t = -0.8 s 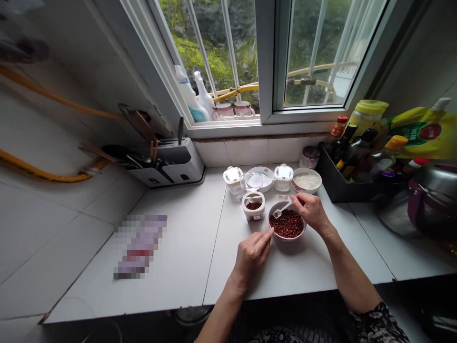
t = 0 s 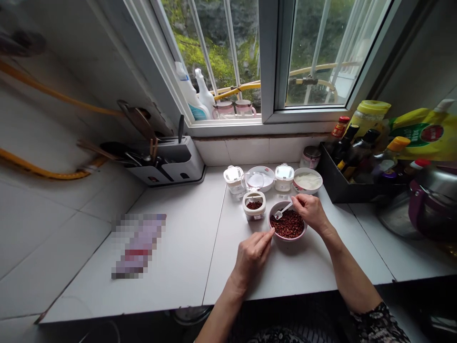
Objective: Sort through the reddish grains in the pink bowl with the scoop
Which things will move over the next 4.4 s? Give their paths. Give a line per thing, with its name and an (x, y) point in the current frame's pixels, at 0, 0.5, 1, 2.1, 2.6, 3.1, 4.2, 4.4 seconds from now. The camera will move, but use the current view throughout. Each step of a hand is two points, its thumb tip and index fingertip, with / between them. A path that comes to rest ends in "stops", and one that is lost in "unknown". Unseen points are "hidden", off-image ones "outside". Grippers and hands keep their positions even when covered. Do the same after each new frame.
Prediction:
small white plastic scoop: (283, 210) (280, 196) (270, 198) (285, 210) (285, 210) (285, 209) (277, 193) (288, 207)
right hand: (291, 196)/(299, 210) (290, 186)/(290, 199) (280, 196)/(279, 203) (291, 198)/(298, 210) (293, 196)/(300, 209) (294, 195)/(298, 208) (290, 189)/(288, 198) (295, 194)/(300, 206)

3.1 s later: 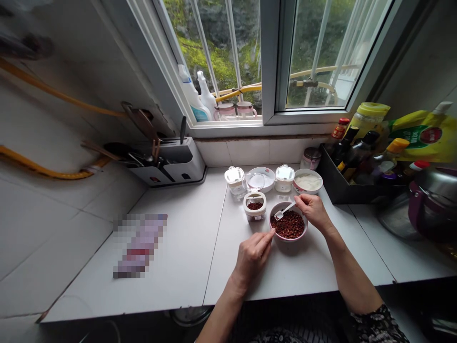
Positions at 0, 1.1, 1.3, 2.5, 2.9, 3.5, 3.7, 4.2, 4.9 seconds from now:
small white plastic scoop: (285, 210) (277, 193) (288, 208) (285, 212) (284, 212) (282, 197) (270, 197) (287, 210) (285, 210)
right hand: (294, 196)/(298, 209) (290, 189)/(289, 199) (295, 195)/(300, 207) (292, 198)/(301, 211) (291, 198)/(299, 211) (293, 187)/(294, 200) (280, 193)/(279, 201) (294, 197)/(297, 208) (293, 197)/(299, 209)

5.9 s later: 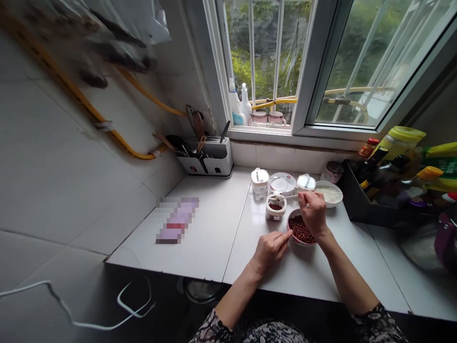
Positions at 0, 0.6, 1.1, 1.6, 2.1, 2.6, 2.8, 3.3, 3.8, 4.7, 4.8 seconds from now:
small white plastic scoop: (288, 197) (304, 214) (299, 218) (300, 216) (302, 214) (290, 197) (287, 201) (298, 219) (299, 220) (293, 197) (289, 200)
right hand: (298, 193)/(298, 203) (315, 205)/(316, 216) (305, 208)/(307, 220) (311, 206)/(315, 219) (313, 204)/(318, 218) (300, 194)/(299, 205) (296, 198)/(296, 206) (305, 207)/(311, 219) (308, 206)/(314, 219) (306, 194)/(304, 205) (299, 197)/(297, 206)

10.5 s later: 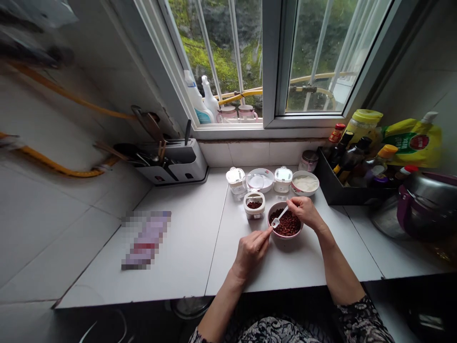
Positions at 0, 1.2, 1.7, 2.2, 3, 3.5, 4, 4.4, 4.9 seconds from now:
small white plastic scoop: (281, 215) (282, 197) (285, 210) (283, 212) (290, 219) (296, 224) stops
pink bowl of reddish grains: (286, 221) (286, 221) (286, 221) (286, 221) (288, 228) (301, 240) stops
left hand: (267, 237)/(276, 226) (267, 237)/(275, 226) (269, 239)/(277, 228) (271, 239)/(278, 229) (281, 245)/(279, 243) (274, 235)/(282, 233) (273, 219)/(275, 220) (262, 228)/(266, 232) (292, 241)/(290, 245)
right hand: (286, 200)/(297, 211) (293, 188)/(293, 202) (288, 200)/(295, 210) (289, 200)/(295, 211) (294, 203)/(305, 214) (298, 208)/(311, 216) (299, 211)/(308, 221) stops

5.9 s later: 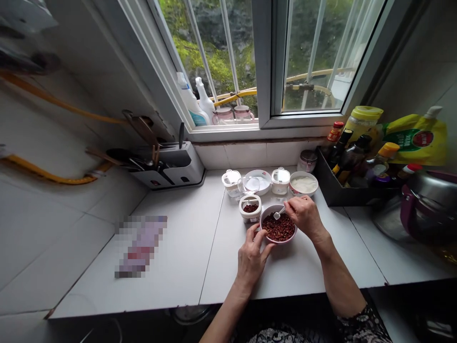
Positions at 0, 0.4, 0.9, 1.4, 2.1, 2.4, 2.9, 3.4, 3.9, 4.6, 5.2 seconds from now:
small white plastic scoop: (280, 212) (276, 216) (278, 214) (272, 218) (278, 206) (266, 195) (280, 209) (275, 215) (274, 215) (275, 213) (258, 203)
left hand: (269, 241)/(268, 233) (263, 245)/(266, 230) (261, 251)/(269, 235) (262, 252)/(269, 235) (261, 252)/(270, 235) (260, 251)/(270, 234) (260, 252)/(269, 234) (258, 251)/(269, 236) stops
right hand: (285, 201)/(289, 211) (281, 204)/(285, 214) (283, 202)/(286, 214) (279, 204)/(285, 217) (286, 194)/(289, 208) (276, 190)/(276, 202) (290, 195)/(292, 208) (281, 202)/(285, 213) (279, 204)/(284, 216) (285, 199)/(291, 213) (267, 197)/(269, 207)

